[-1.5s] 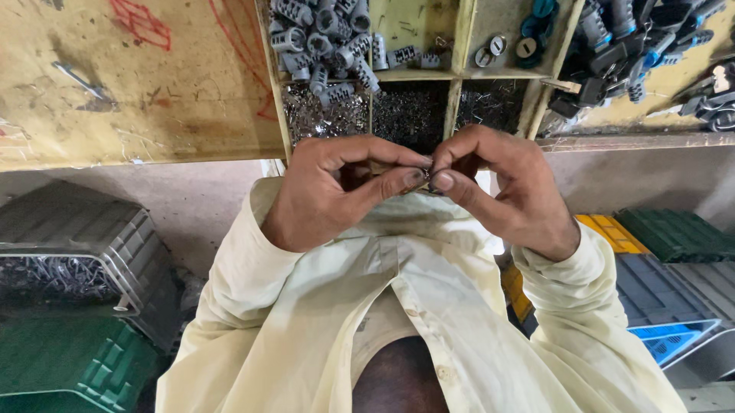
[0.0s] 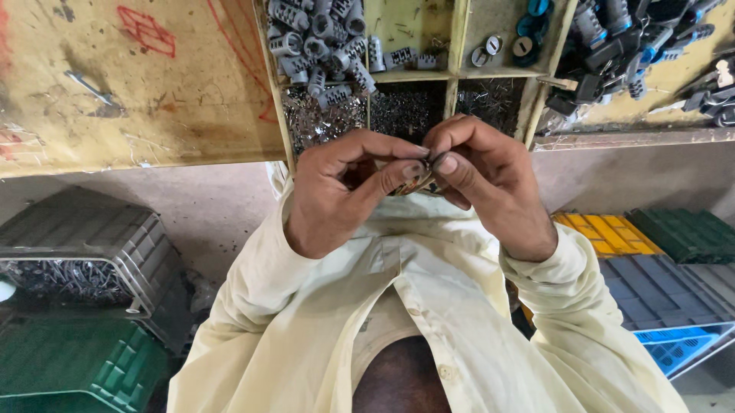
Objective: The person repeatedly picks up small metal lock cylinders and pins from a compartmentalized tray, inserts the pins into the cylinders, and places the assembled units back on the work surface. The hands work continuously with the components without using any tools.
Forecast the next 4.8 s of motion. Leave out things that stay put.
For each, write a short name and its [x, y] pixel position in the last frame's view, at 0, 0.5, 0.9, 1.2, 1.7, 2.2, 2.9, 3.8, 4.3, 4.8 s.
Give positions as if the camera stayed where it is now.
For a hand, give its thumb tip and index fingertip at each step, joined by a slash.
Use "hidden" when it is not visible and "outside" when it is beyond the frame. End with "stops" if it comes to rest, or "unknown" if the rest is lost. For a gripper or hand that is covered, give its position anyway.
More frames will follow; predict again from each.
grey lock cylinder: [427, 168] [426, 167] [414, 168] [408, 172] [463, 176] [479, 163] [373, 205] [424, 194] [410, 183] [405, 185]
small metal pin: hidden hidden hidden hidden [502, 139] [479, 176] hidden hidden hidden hidden
left hand: [407, 170]/[414, 153] [407, 172]/[416, 155] [406, 176]/[402, 155] [407, 179]/[408, 165] [453, 187]/[457, 170] [463, 165]/[481, 165] [367, 206]/[376, 191] [390, 196]/[382, 185] [396, 195]/[376, 180] [397, 197]/[376, 179]
right hand: [445, 159]/[439, 157] [443, 158]/[436, 158] [423, 168]/[442, 154] [467, 130]/[483, 118] [508, 156]/[519, 146] [489, 165]/[510, 163] [390, 213]/[391, 190] [435, 197]/[454, 169] [430, 180]/[427, 164] [425, 176]/[422, 167]

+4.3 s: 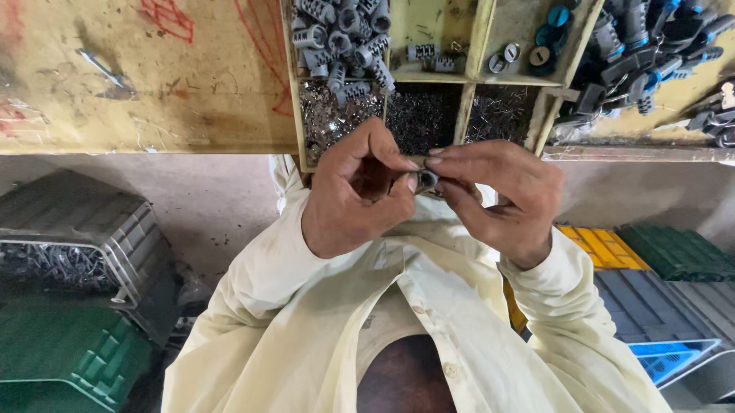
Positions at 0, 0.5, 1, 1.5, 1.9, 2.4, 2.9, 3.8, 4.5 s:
grey lock cylinder: [426, 180] [421, 182] [417, 166] [419, 190] [439, 172] [463, 177] [476, 209] [589, 135] hidden
blue lock cap: hidden hidden hidden hidden [548, 26] [479, 171] [493, 213] [606, 136] hidden
left hand: [412, 191]/[393, 175] [412, 193]/[393, 174] [412, 179]/[393, 162] [407, 200]/[430, 159] [429, 199]/[444, 153] [452, 197]/[466, 162] [482, 225]/[501, 190] [591, 154]/[602, 120] [395, 156]/[390, 137]
right hand: [445, 178]/[445, 161] [441, 173]/[441, 164] [439, 165]/[438, 158] [433, 197]/[449, 194] [558, 39]/[562, 28] [488, 183]/[500, 165] [501, 201]/[504, 171] [605, 146]/[631, 145] [467, 159]/[464, 134]

